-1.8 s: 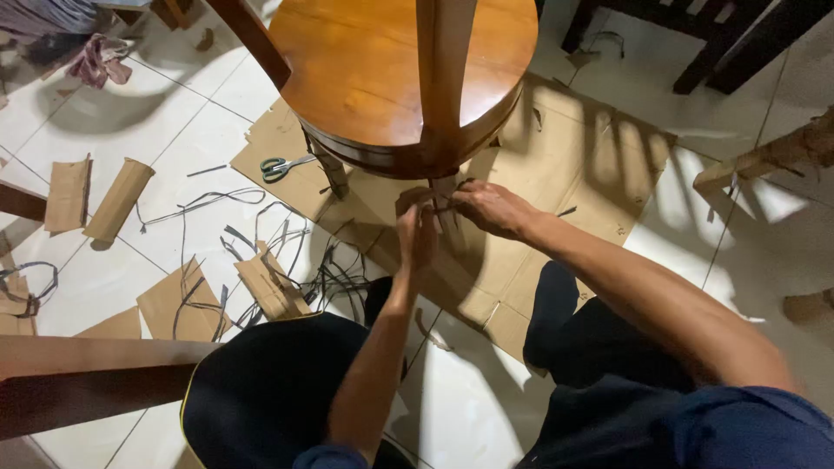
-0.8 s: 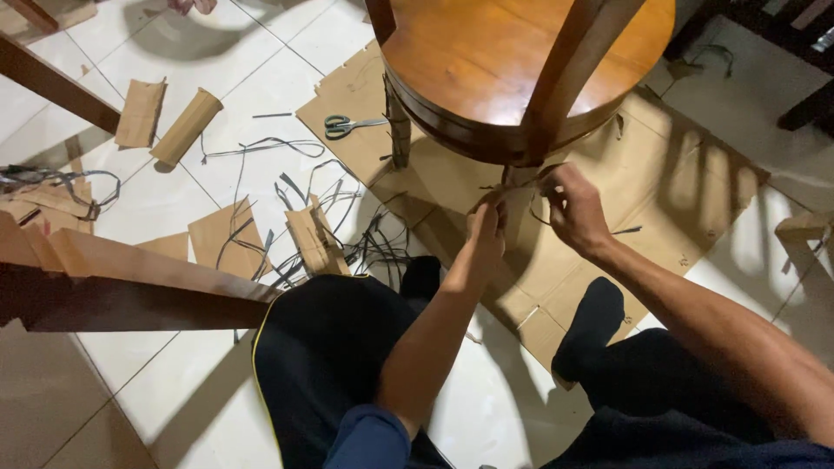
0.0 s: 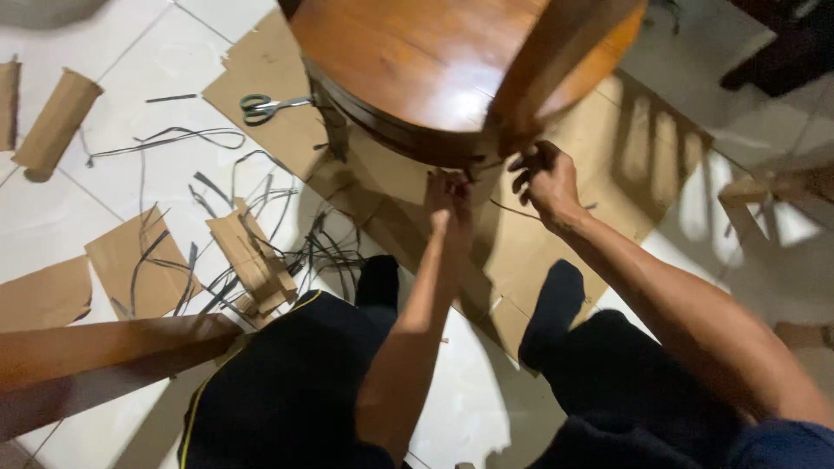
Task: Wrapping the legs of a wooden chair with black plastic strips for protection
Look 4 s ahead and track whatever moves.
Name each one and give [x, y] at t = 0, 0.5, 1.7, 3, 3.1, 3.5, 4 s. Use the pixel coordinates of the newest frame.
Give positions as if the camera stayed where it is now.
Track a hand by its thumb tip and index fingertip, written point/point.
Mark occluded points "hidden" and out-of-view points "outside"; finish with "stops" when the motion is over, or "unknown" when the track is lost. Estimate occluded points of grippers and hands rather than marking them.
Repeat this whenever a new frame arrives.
black plastic strip: [493, 165] [502, 167] [491, 175] [483, 183] stops
left hand: [438, 167]/[452, 177] [444, 164]/[458, 168] [482, 189]/[478, 187] [484, 183]/[480, 187] stops
right hand: [530, 150]/[522, 150] [532, 161]/[542, 138] [505, 176]/[519, 179] [499, 192]/[490, 186] [501, 190]/[493, 185] [503, 174]/[495, 172] [493, 173]/[490, 172]

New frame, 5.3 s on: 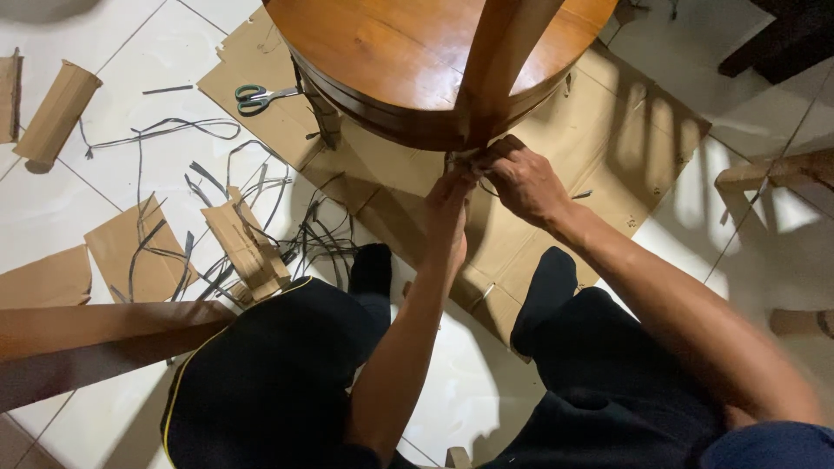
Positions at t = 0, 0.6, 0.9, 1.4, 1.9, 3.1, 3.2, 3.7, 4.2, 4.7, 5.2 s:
black plastic strip: [477, 167] [478, 159] [479, 154] [520, 163] stops
black plastic strip: hidden hidden hidden [522, 200] [505, 196] [473, 206] [475, 201] [481, 179] [481, 190] [480, 192] [494, 189]
left hand: [471, 177]/[469, 171] [478, 175]/[474, 181] [468, 177]/[458, 173] [431, 213]/[428, 205] [470, 212]/[422, 179] [472, 209]/[459, 201] [477, 203]/[463, 197] [465, 192]/[464, 181] [468, 189]/[468, 188] [486, 210]/[491, 210] [498, 188]/[490, 207]
right hand: [492, 171]/[491, 173] [493, 169]/[488, 172] [504, 165]/[490, 167] [561, 209]/[563, 201] [523, 199]/[521, 189] [487, 192]/[483, 193] [492, 187]/[489, 187] [512, 180]/[507, 172] [500, 184]/[495, 186] [489, 189]/[480, 186] [498, 191]/[485, 189]

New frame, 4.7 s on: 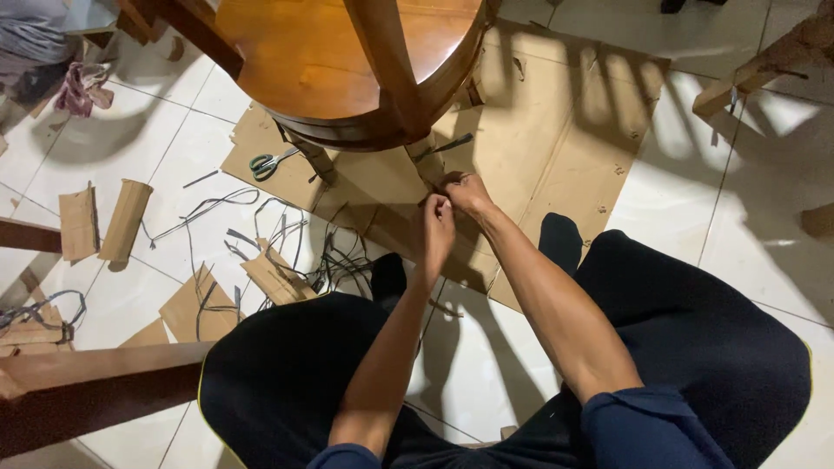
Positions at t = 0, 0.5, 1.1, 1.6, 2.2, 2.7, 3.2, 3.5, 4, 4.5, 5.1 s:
left hand: [445, 205]/[450, 204] [446, 182]/[450, 201] [452, 190]/[458, 205] [440, 189]/[443, 204] [440, 190]/[443, 177] [433, 195]/[428, 187] [410, 192]/[415, 201] [415, 193]/[418, 203] [432, 192]/[431, 203] [436, 200]/[441, 201] [432, 190]/[432, 200]
right hand: [447, 187]/[440, 186] [449, 185]/[439, 187] [453, 187]/[443, 187] [445, 188]/[440, 185] [456, 184]/[452, 178] [450, 183]/[453, 182] [463, 173]/[453, 174] [453, 169]/[451, 169] [464, 188]/[461, 188] [453, 165]/[457, 176] [441, 155]/[449, 165]

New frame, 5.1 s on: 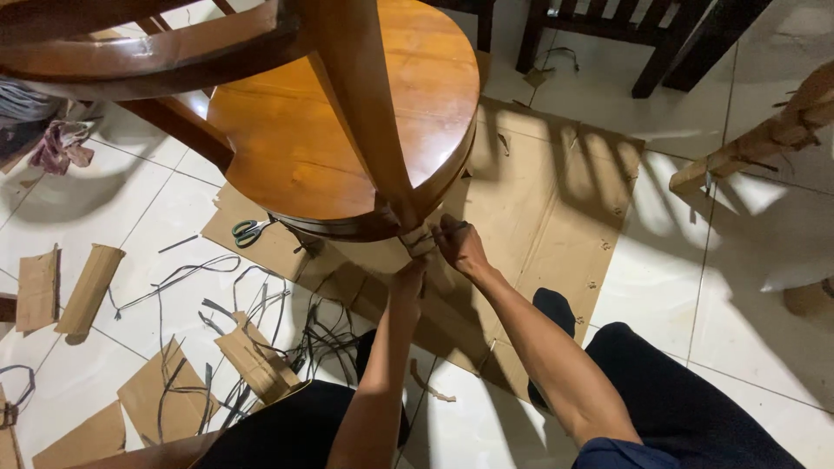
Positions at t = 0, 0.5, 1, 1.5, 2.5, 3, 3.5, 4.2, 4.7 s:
black plastic strip: [430, 254] [432, 247] [432, 246] [435, 255] [441, 236] [441, 238] [439, 240] [434, 249] [434, 249]
left hand: [425, 257]/[425, 267] [422, 252]/[421, 259] [424, 246]/[425, 245] [426, 240]/[428, 241] [434, 251]/[431, 235] [433, 246]/[430, 241] [430, 255]/[432, 243] [417, 264]/[411, 262] [441, 372]/[427, 356]
right hand: [435, 230]/[443, 238] [448, 254]/[445, 248] [440, 249]/[442, 246] [443, 258]/[440, 258] [449, 245]/[443, 246] [450, 241]/[448, 239] [441, 237]/[446, 235] [473, 256]/[480, 253] [445, 358]/[449, 342]

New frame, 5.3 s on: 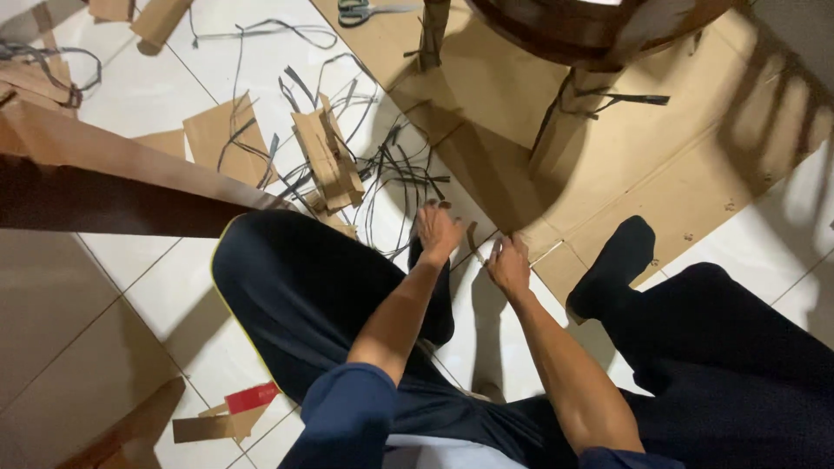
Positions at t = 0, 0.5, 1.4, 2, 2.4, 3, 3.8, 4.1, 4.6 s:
black plastic strip: [407, 176] [407, 176] [351, 161] [412, 182] [421, 182] [539, 185] [610, 184] [600, 179] [575, 175]
left hand: [455, 220]/[447, 216] [406, 193]/[405, 186] [323, 121]/[309, 100] [394, 151]/[391, 136] [390, 143]/[392, 130] [466, 113]/[469, 88] [570, 198]/[576, 200] [562, 175]/[561, 184] [523, 178]/[522, 185]
right hand: [493, 254]/[500, 244] [487, 255]/[496, 245] [489, 253]/[499, 245] [439, 187]/[428, 182] [434, 201]/[436, 206] [637, 198]/[640, 206] [614, 199]/[612, 207] [622, 192]/[619, 186] [622, 186]/[615, 186]

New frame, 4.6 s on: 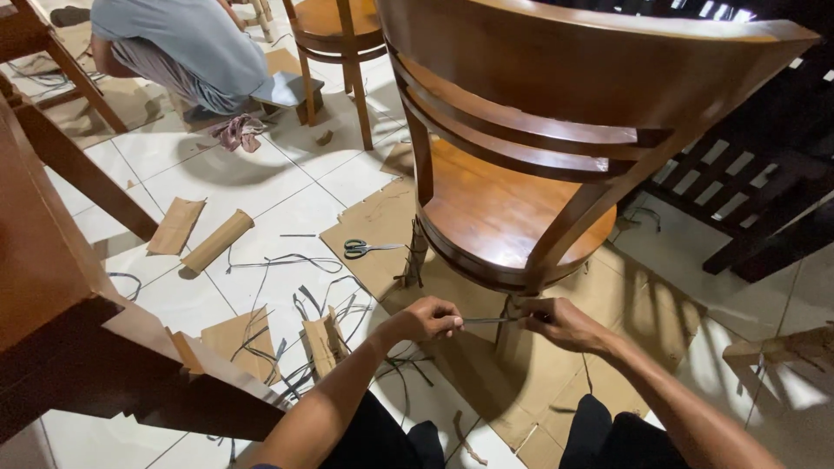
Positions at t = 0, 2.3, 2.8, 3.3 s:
black plastic strip: [493, 319] [661, 29] [657, 34] [665, 36]
right hand: [522, 324]/[519, 325] [666, 55]/[668, 25] [666, 64]/[669, 33] [668, 66]/[676, 31]

